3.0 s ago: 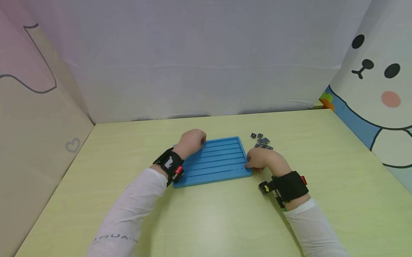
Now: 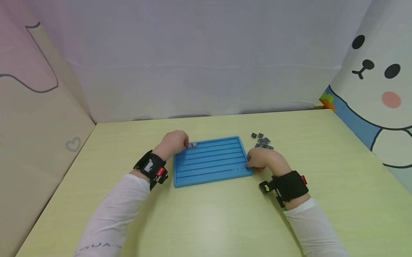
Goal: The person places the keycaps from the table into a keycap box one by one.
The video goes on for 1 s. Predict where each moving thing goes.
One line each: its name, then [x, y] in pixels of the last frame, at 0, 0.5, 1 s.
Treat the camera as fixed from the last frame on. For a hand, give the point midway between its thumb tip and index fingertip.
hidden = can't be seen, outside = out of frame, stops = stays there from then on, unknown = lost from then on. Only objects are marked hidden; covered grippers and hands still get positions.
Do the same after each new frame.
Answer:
left hand: [185, 147] [175, 140] [175, 151]

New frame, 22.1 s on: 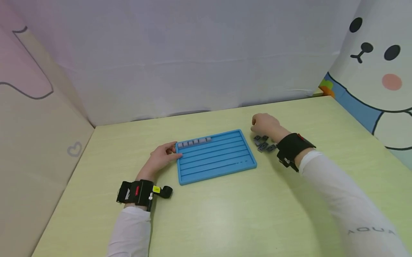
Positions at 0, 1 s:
right hand: [254, 126] [246, 126]

